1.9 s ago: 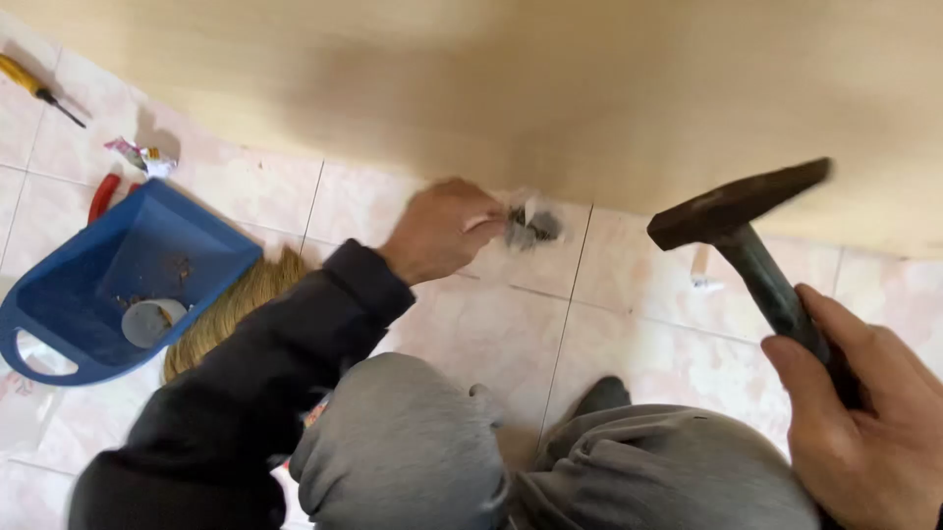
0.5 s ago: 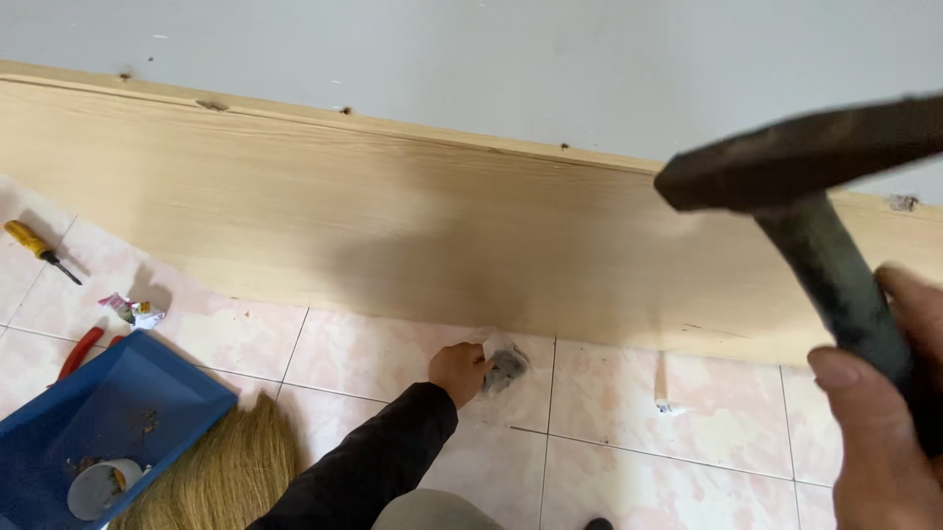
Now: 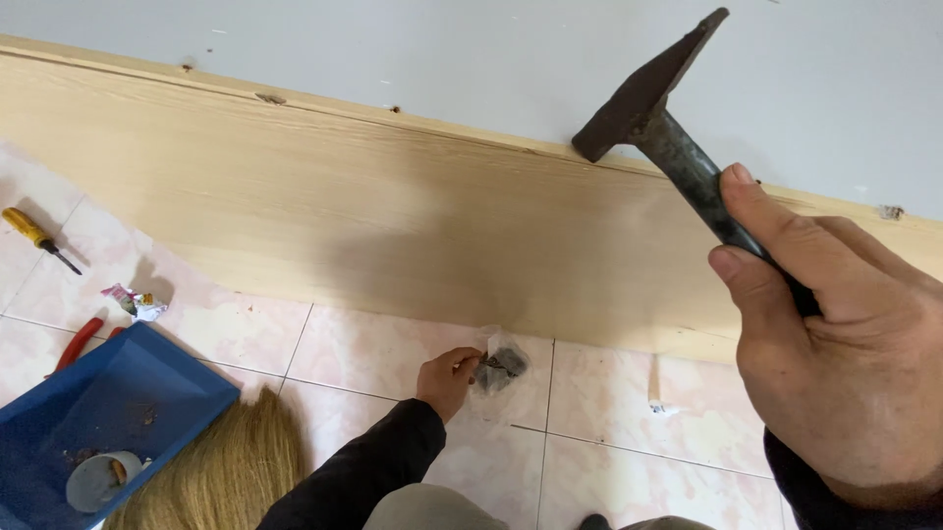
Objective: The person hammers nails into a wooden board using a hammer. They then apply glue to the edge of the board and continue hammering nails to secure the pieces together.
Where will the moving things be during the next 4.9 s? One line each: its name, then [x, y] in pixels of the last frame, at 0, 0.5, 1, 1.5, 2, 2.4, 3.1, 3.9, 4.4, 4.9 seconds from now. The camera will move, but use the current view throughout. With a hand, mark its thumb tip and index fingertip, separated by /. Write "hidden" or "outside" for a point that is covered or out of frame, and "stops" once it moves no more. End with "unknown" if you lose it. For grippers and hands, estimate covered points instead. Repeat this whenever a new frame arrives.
hammer with dark handle: [681, 159] [695, 200] [726, 308] [696, 330] [676, 336] [665, 348] [651, 351] [592, 115] [587, 121] [595, 109]
small dark nail: hidden [427, 376] [332, 264] [436, 139] hidden hidden hidden [424, 134] [424, 155] [434, 173]
left hand: [473, 364]/[479, 357] [423, 377]/[429, 363] [353, 276]/[348, 237] [404, 93]/[439, 106] [409, 79]/[430, 33] [415, 81]/[442, 24] [422, 114]/[416, 36] [425, 145]/[394, 56] [407, 167]/[378, 64] [425, 197]/[375, 85]
right hand: [738, 254]/[748, 182] [758, 295]/[760, 226] [743, 399]/[777, 347] [717, 415]/[754, 361] [703, 423]/[734, 364] [694, 425]/[723, 366] [690, 429]/[719, 368] [696, 243]/[691, 133] [685, 239]/[689, 142] [708, 231]/[707, 128]

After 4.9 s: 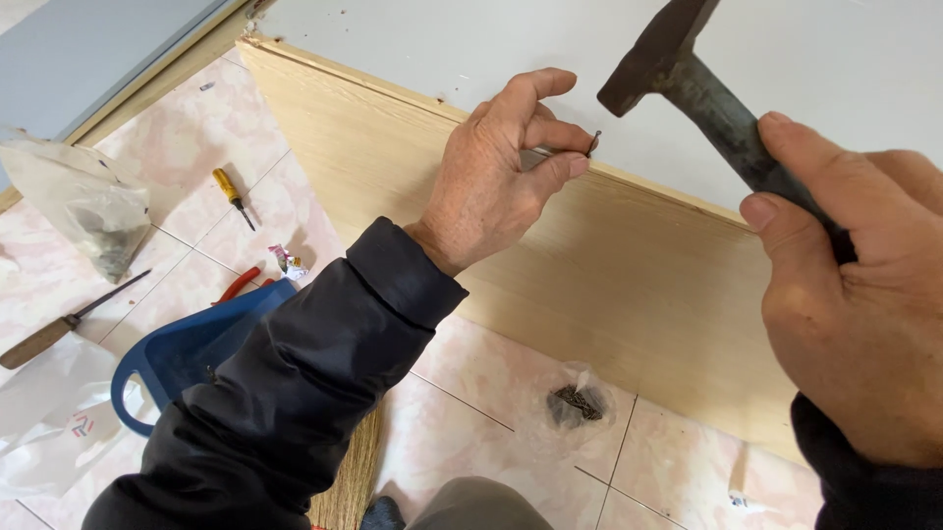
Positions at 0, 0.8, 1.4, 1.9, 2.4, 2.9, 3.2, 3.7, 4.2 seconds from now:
hammer with dark handle: [715, 115] [695, 128] [707, 126] [743, 92] [758, 95] [702, 151] [702, 150] [666, 175] [667, 170]
small dark nail: [594, 143] [588, 146] [589, 147] [586, 163] [586, 163] [586, 163] [586, 163] hidden hidden
small dark nail: [539, 152] [537, 153] [538, 156] [484, 195] [488, 207] stops
left hand: [576, 166]/[570, 84] [569, 167]/[572, 88] [570, 170]/[572, 87] [555, 170]/[550, 169] [553, 171]/[544, 176] [548, 172]/[542, 178] [550, 172]/[544, 176] [546, 170]/[539, 176] [544, 168]/[539, 170]
right hand: [786, 205]/[793, 134] [761, 219]/[765, 155] [784, 211]/[778, 142] [794, 200]/[811, 116] [833, 187]/[828, 97] [774, 228]/[776, 164] [772, 235]/[772, 171] [734, 244]/[734, 197] [728, 248]/[727, 187]

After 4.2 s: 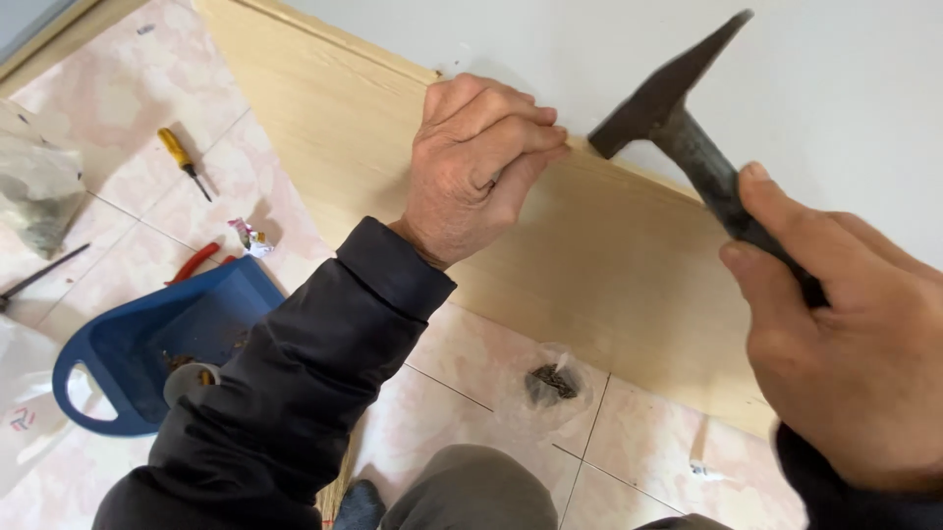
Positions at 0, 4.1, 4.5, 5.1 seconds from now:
hammer with dark handle: [695, 156] [573, 476] stops
blue plastic dustpan: [162, 342] [24, 298] outside [70, 255]
small clear plastic cup: [192, 384] [36, 345] outside [42, 298]
left hand: [561, 144]/[558, 147] [14, 374]/[36, 370] outside [4, 320]/[38, 333]

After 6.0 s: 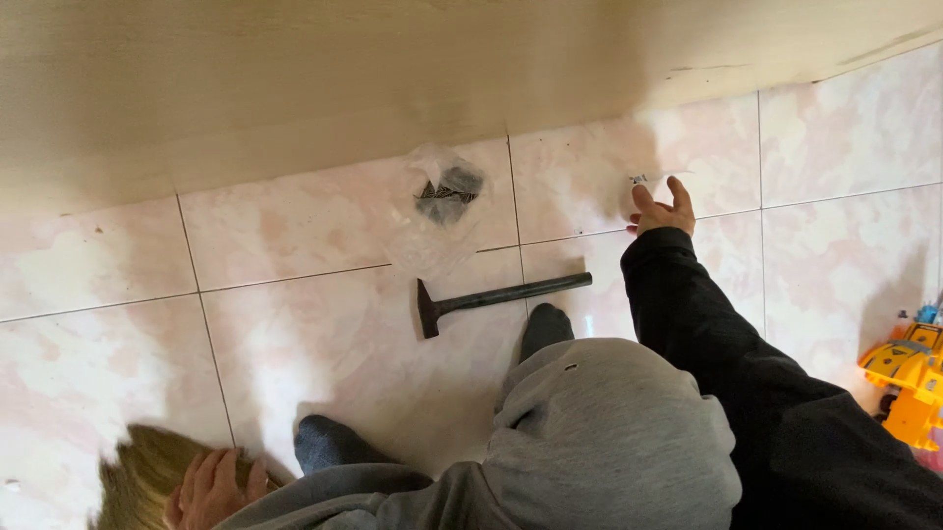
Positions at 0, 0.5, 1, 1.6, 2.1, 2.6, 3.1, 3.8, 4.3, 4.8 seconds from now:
white glue bottle with thin nozzle: [642, 181] [656, 219] [628, 247] [589, 285] [490, 350] [446, 286] [427, 275] [559, 172] [610, 45] outside
left hand: [261, 466]/[237, 454] [134, 456]/[58, 456] unknown
right hand: [641, 192]/[672, 184] [648, 223]/[660, 223] unknown

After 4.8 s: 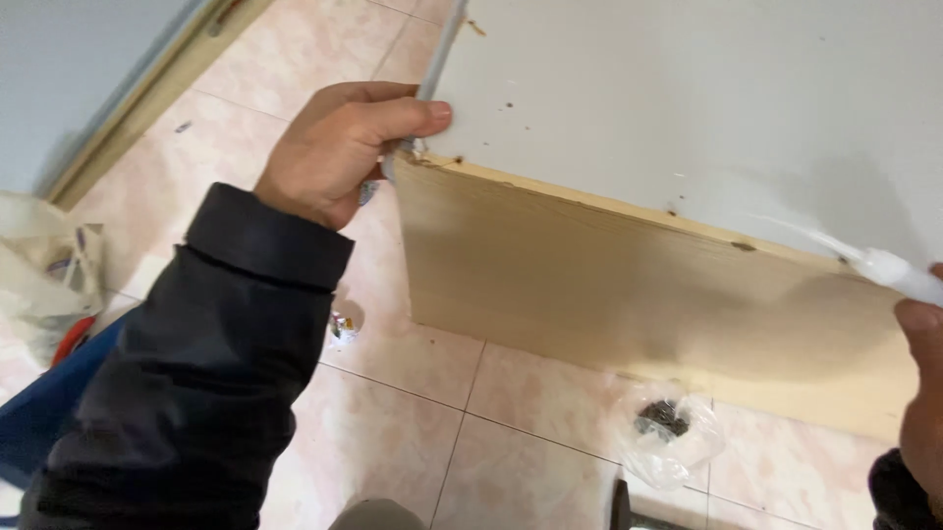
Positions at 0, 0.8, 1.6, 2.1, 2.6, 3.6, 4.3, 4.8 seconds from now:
white glue bottle with thin nozzle: [891, 271] [865, 258] [842, 254] [840, 251] [841, 251] [874, 240] [631, 220] [614, 209]
left hand: [431, 114]/[440, 103] [419, 122]/[428, 108] [413, 124]/[424, 110] [410, 122]/[423, 109] [409, 121]/[423, 112] [414, 120]/[427, 112] [431, 136]/[443, 128] [430, 134]/[445, 131]
right hand: [925, 317]/[933, 273] [892, 285]/[909, 254] [871, 286]/[883, 252] [863, 281]/[883, 247] [873, 280]/[882, 246] [917, 263]/[920, 224] [665, 250]/[668, 218] [640, 231]/[645, 198]

